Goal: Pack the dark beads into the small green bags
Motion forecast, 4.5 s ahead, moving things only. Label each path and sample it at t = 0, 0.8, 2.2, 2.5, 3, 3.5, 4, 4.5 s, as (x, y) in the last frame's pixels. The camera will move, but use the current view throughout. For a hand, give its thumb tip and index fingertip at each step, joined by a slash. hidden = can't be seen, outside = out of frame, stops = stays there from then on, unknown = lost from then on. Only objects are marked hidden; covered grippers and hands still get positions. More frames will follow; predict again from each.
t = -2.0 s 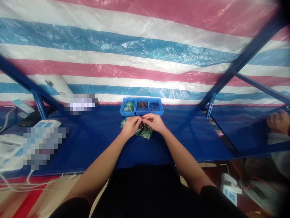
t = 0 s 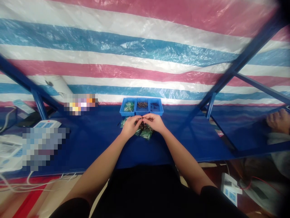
short black cord with dark beads: (142, 118) (142, 118) (142, 118) (141, 118) (141, 117) (141, 117) (141, 117) (136, 118)
right hand: (144, 120)/(143, 117) (143, 121)/(143, 118) (143, 121)/(143, 118) (143, 122)/(142, 119) (144, 121)/(141, 118) (143, 121)/(142, 118) (143, 121)/(142, 117) (145, 118)/(144, 111)

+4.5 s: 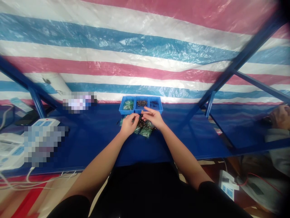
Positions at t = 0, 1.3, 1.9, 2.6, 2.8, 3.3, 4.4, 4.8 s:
right hand: (144, 116)/(143, 110) (149, 118)/(149, 117) (143, 119)/(143, 118) stops

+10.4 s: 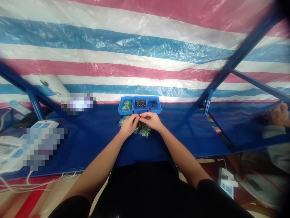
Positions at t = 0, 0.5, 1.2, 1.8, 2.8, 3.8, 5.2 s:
small green bag: (145, 131) (145, 131) (145, 131) (145, 131) (145, 131) (145, 131) (146, 121)
right hand: (141, 120)/(140, 116) (141, 120)/(140, 116) (141, 119)/(140, 117) (141, 119)/(140, 116) (141, 120)/(139, 116) (148, 110)/(147, 107) (145, 116)/(144, 111)

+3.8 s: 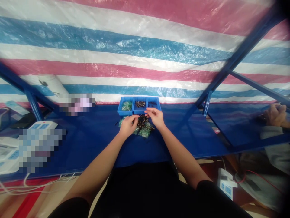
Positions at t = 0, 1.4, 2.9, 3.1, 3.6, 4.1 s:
small green bag: (144, 132) (146, 122) (140, 116) stops
right hand: (148, 111)/(147, 107) (145, 116)/(144, 112) (144, 118)/(143, 113) (144, 118)/(142, 115) (144, 118)/(142, 115) (143, 120)/(142, 114)

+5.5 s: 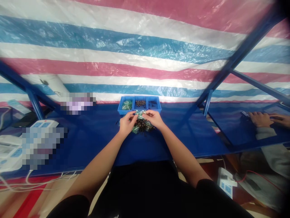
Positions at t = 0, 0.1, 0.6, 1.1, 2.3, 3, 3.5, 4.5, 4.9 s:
small green bag: (140, 114) (140, 115) (140, 113) (140, 114) (141, 118) (123, 100) (127, 104) stops
left hand: (137, 117)/(136, 112) (137, 116)/(135, 113) (136, 116)/(136, 114) (136, 117)/(135, 114) (140, 118)/(139, 116) (120, 101)/(117, 99) (127, 107)/(126, 109) (141, 121)/(142, 120) (140, 121)/(142, 121)
right hand: (143, 116)/(144, 115) (144, 115)/(144, 116) (145, 113)/(144, 113) (144, 115)/(144, 113) (145, 114)/(144, 113) (147, 112)/(145, 111) (146, 114)/(144, 113) (154, 137)/(152, 124) (150, 127)/(148, 123)

